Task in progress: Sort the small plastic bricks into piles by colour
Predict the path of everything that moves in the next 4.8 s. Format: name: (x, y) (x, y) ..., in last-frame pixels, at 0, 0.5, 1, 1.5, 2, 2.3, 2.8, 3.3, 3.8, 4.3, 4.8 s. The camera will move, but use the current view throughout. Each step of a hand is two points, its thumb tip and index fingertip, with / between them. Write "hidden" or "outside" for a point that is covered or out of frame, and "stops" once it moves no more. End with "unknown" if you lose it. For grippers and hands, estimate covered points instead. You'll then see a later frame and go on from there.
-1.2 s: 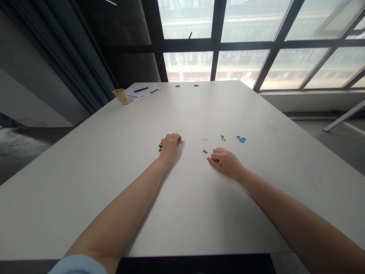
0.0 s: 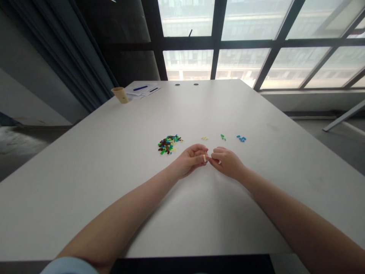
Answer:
small pale yellow brick: (205, 158) (205, 159) (211, 140) (206, 138) hidden hidden hidden hidden hidden hidden hidden
small pale yellow brick: hidden hidden hidden hidden hidden hidden (198, 153) (199, 158) (201, 159) (201, 157) (203, 138)
left hand: (205, 157)/(206, 151) (207, 160)/(206, 156) (212, 165)/(211, 167) (210, 164)/(209, 167) (176, 145)/(178, 147) (176, 147)/(178, 149) (199, 150)/(197, 152) (199, 158)/(198, 158) (201, 158)/(200, 161) (201, 154)/(201, 164) (208, 173)/(196, 178)
right hand: (209, 159)/(215, 165) (207, 163)/(204, 160) (211, 139)/(211, 140) (208, 136)/(208, 138) (214, 149)/(222, 158) (214, 149)/(223, 157) (213, 150)/(220, 159) (213, 151)/(213, 155) (205, 163)/(202, 159) (205, 155)/(202, 156) (206, 139)/(204, 141)

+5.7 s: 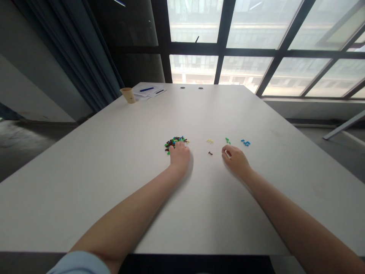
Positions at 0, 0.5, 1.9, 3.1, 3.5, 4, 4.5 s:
small pale yellow brick: hidden hidden (210, 155) (209, 153) (211, 157) (215, 143) (211, 141)
left hand: (185, 152)/(186, 152) (182, 148)/(183, 150) (211, 154)/(210, 153) (210, 152)/(210, 154) (212, 156)/(211, 160) (212, 154)/(213, 163) (213, 156)/(213, 163)
right hand: (224, 153)/(222, 154) (225, 154)/(222, 154) (223, 155)/(221, 156) (222, 154)/(219, 153) (214, 157)/(211, 157) (217, 145)/(215, 146) (214, 142)/(212, 143)

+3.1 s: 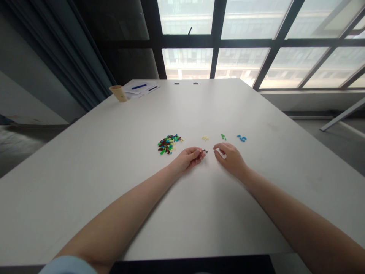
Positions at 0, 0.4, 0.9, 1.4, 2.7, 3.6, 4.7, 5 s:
small pale yellow brick: (201, 152) (203, 156) (209, 140) (205, 139) hidden hidden hidden hidden
left hand: (202, 151)/(202, 153) (204, 155)/(204, 158) (204, 153)/(206, 162) (205, 155)/(205, 162) (183, 145)/(187, 148) (173, 141)/(174, 144) (202, 140)/(206, 151) (204, 143)/(206, 151)
right hand: (216, 152)/(213, 151) (207, 156)/(204, 156) (211, 143)/(209, 144) (208, 140)/(207, 141) (218, 148)/(218, 152) stops

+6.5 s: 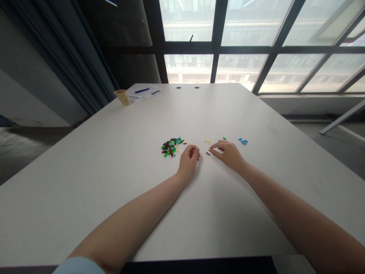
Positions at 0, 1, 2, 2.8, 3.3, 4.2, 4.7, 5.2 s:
small dark brown brick: (185, 144) (185, 144) (210, 151) (213, 155) (205, 156) (210, 154) (217, 157) (211, 155)
left hand: (201, 149)/(200, 152) (182, 143)/(186, 141) (210, 153)/(210, 152) (209, 155)/(210, 156) (202, 149)/(203, 146) (208, 154)/(211, 154) (215, 160)/(213, 154) (209, 155)/(206, 152)
right hand: (210, 149)/(209, 151) (215, 154)/(218, 158) (220, 156)/(221, 160) (220, 157)/(218, 154) (217, 157)/(216, 158) (216, 159)/(214, 160) (216, 159)/(215, 161) (218, 157)/(215, 154)

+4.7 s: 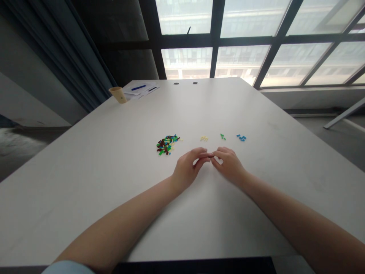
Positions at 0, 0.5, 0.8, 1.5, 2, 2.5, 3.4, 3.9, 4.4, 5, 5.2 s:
small blue brick: hidden hidden hidden hidden hidden hidden (203, 169) (204, 167) (207, 161) (246, 141) (245, 141)
left hand: (208, 160)/(206, 153) (202, 154)/(200, 150) (204, 157)/(201, 153) (179, 139)/(179, 134) (168, 155)/(171, 152) (173, 152)/(174, 151) (201, 168)/(207, 162) (203, 167)/(205, 163) (207, 161)/(205, 158) (208, 164)/(206, 164) (207, 163)/(206, 166)
right hand: (212, 158)/(211, 160) (213, 156)/(210, 153) (209, 158)/(207, 157) (207, 156)/(207, 157) (212, 155)/(217, 162) (213, 156)/(219, 162) (213, 156)/(218, 163) (214, 154)/(215, 158) (209, 161)/(205, 160) (248, 140)/(249, 140) (249, 140)/(249, 140)

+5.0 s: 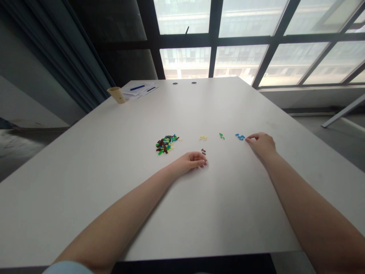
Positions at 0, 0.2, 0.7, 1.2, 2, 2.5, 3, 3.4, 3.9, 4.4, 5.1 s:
small pale yellow brick: hidden hidden hidden hidden (196, 148) (203, 163) (205, 164) (202, 162) (200, 155) (200, 139) hidden
left hand: (207, 163)/(206, 163) (207, 161)/(206, 164) (186, 148)/(189, 150) (172, 146)/(172, 152) (196, 149)/(196, 147) (204, 169)/(202, 162) (207, 167)/(205, 163) (207, 161)/(206, 164) (202, 154)/(203, 158) (193, 148)/(196, 154) (167, 137)/(170, 134)
right hand: (247, 139)/(248, 139) (248, 139)/(248, 138) (228, 146)/(232, 153) (228, 147)/(232, 153) (227, 148)/(230, 155) (226, 148)/(229, 155) (225, 146)/(223, 145) (206, 165)/(199, 159) (202, 155)/(199, 155) (201, 140)/(200, 141) (217, 157)/(221, 162)

